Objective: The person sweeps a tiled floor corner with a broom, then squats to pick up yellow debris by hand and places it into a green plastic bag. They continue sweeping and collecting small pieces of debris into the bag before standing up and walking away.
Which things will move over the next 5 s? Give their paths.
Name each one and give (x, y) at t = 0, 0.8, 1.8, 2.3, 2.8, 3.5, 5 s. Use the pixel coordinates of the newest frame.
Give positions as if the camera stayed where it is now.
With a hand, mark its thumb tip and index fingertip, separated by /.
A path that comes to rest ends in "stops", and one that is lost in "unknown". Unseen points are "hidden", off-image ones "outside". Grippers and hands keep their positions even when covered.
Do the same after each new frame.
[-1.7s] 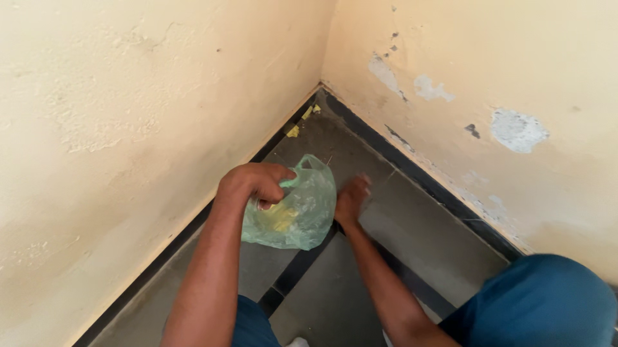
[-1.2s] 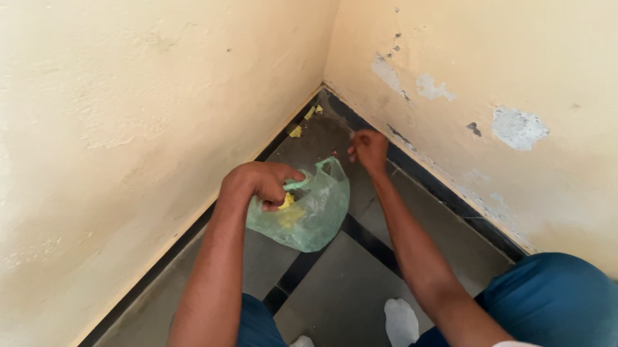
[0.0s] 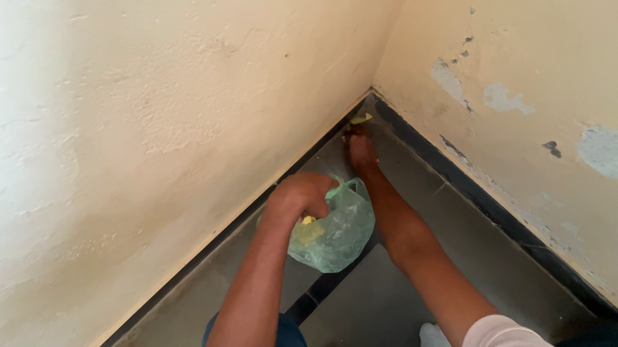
green plastic bag: (333, 229) (345, 204) (334, 213) (335, 204) (346, 214) (340, 211) (338, 209)
left hand: (311, 211)/(333, 186) (314, 196)/(332, 153) (302, 198)/(322, 156) (295, 213)/(324, 174) (306, 203)/(327, 183) (303, 202)/(327, 166) (312, 185)/(325, 153)
right hand: (350, 143)/(351, 139) (375, 135)/(370, 133) (341, 168)/(337, 164) (353, 155)/(351, 151) (368, 151)/(366, 146) (374, 158)/(370, 157) (355, 155)/(356, 152)

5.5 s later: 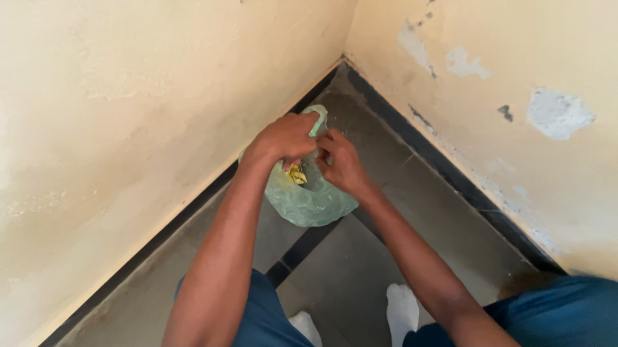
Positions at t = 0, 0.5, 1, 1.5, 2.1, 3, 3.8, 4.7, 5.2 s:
green plastic bag: (307, 188) (313, 169) (462, 267) outside hidden hidden hidden hidden hidden
grass broom with green handle: hidden outside outside outside outside outside outside (398, 259) (428, 246)
left hand: (303, 146)/(310, 134) (313, 133)/(305, 128) (446, 206)/(407, 199) outside unknown
right hand: (320, 158)/(319, 150) (352, 69)/(363, 66) outside outside outside outside outside outside outside

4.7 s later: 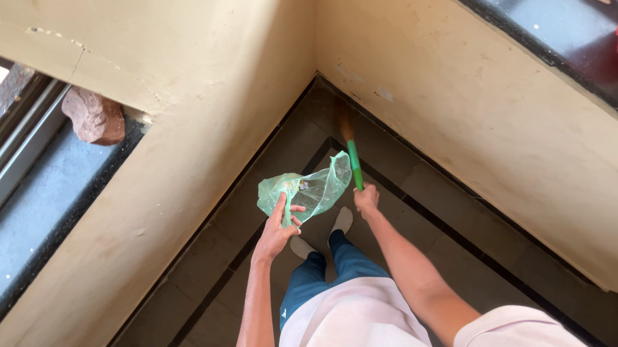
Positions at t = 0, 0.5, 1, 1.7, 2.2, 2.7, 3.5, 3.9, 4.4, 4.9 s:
green plastic bag: (307, 190) (303, 205) (325, 203) (308, 200) (315, 214) (298, 207) (297, 201) (292, 201) (289, 206) (289, 200)
grass broom with green handle: (351, 147) (363, 138) (359, 126) (347, 129) (340, 121) (340, 123) (323, 120) (316, 138) (315, 151) (314, 152)
left hand: (296, 231)/(283, 188) (307, 239)/(297, 197) (308, 241)/(297, 202) (311, 241)/(298, 200) (306, 245)/(291, 207) (306, 240)/(289, 205) (296, 230)/(279, 198) (292, 229)/(273, 201) (289, 234)/(273, 204) (299, 245)/(281, 209)
right hand: (356, 190)/(361, 184) (378, 176)/(383, 166) (376, 164)/(381, 155) (362, 160)/(366, 153) (355, 156)/(360, 149) (359, 156)/(364, 145) (356, 170)/(357, 156) (354, 191)/(357, 174) (333, 197)/(338, 189) (326, 196)/(322, 199)

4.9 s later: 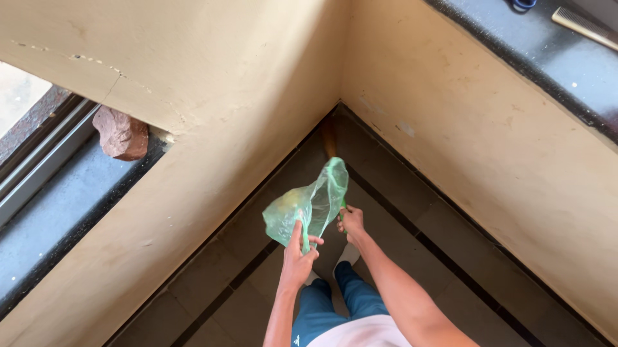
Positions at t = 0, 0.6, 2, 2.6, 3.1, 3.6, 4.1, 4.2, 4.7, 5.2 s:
green plastic bag: (307, 207) (301, 217) (296, 223) (305, 219) (316, 229) (316, 234) (325, 227) (324, 230) (317, 239) (324, 231)
grass broom with green handle: (334, 162) (336, 160) (351, 189) (371, 176) (382, 176) (386, 174) (376, 148) (370, 151) (375, 145) (346, 201)
left hand: (314, 254)/(298, 215) (304, 254)/(288, 217) (283, 254)/(276, 216) (298, 256)/(287, 217) (310, 260)/(307, 222) (311, 259)/(308, 222) (316, 260)/(311, 224) (312, 260)/(308, 225) (315, 265)/(310, 230) (315, 267)/(312, 229)
right hand: (342, 208)/(337, 210) (339, 198)/(335, 199) (347, 239)/(345, 233) (402, 235)/(404, 219) (410, 216)/(410, 204) (411, 212)/(413, 202) (399, 192)/(401, 183) (395, 189)/(397, 184) (393, 189)/(397, 179) (379, 248)/(379, 237)

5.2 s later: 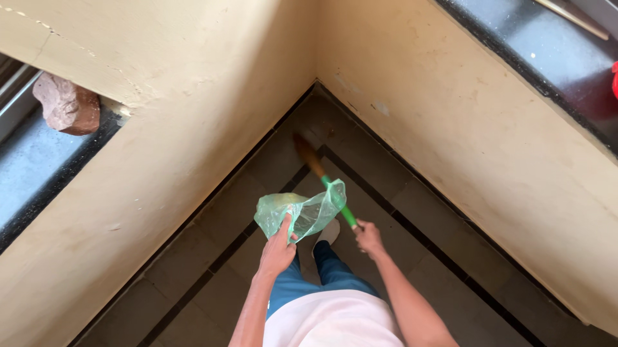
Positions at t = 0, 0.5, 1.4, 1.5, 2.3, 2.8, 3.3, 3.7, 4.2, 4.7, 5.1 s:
green plastic bag: (299, 212) (291, 218) (300, 216) (298, 214) (301, 209) (302, 203) (311, 201) (311, 167) (316, 152) (322, 153) (311, 148)
grass broom with green handle: (326, 181) (320, 167) (341, 166) (342, 167) (373, 148) (389, 180) (389, 169) (410, 158) (421, 165) (416, 176) (416, 176)
left hand: (288, 247)/(288, 210) (288, 247)/(285, 209) (292, 239)/(284, 205) (292, 239)/(283, 205) (293, 238)/(284, 202) (298, 233)/(292, 197) (303, 223)/(296, 190) (304, 190)/(298, 158) (309, 151)/(304, 133) (314, 148)/(311, 130) (311, 147)/(313, 128)
right hand: (355, 228)/(357, 218) (337, 209)/(337, 204) (352, 211)/(347, 210) (361, 223)/(358, 218) (416, 193)/(409, 173) (405, 230)/(409, 221) (410, 234)/(416, 222) (450, 221)/(460, 210) (469, 206)/(490, 204) (352, 127)/(345, 122) (341, 130)/(335, 123)

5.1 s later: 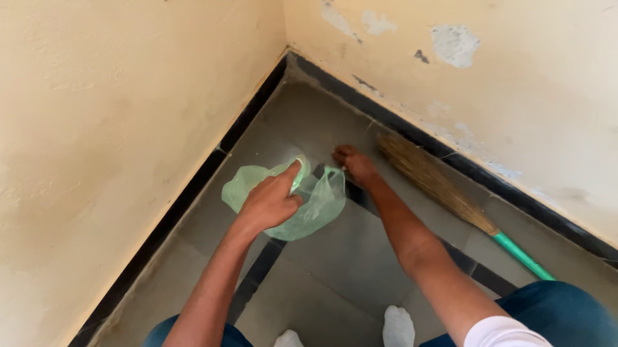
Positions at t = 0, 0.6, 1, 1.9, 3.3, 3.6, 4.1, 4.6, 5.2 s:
green plastic bag: (295, 202) (316, 202) (317, 203) (301, 198) (302, 203) (303, 206) (309, 206) (303, 209) (306, 205)
left hand: (293, 201)/(295, 160) (296, 186)/(322, 146) (303, 184)/(330, 140) (251, 201)/(294, 168) (273, 200)/(309, 173) (278, 199)/(309, 167) (285, 194)/(315, 158) (287, 191)/(315, 153) (281, 195)/(306, 164)
right hand: (345, 164)/(334, 154) (348, 157)/(345, 152) (325, 174)/(319, 165) (346, 170)/(364, 150) (333, 155)/(330, 132) (338, 160)/(335, 156) (346, 141)/(349, 134) (314, 182)/(310, 176) (340, 172)/(359, 150)

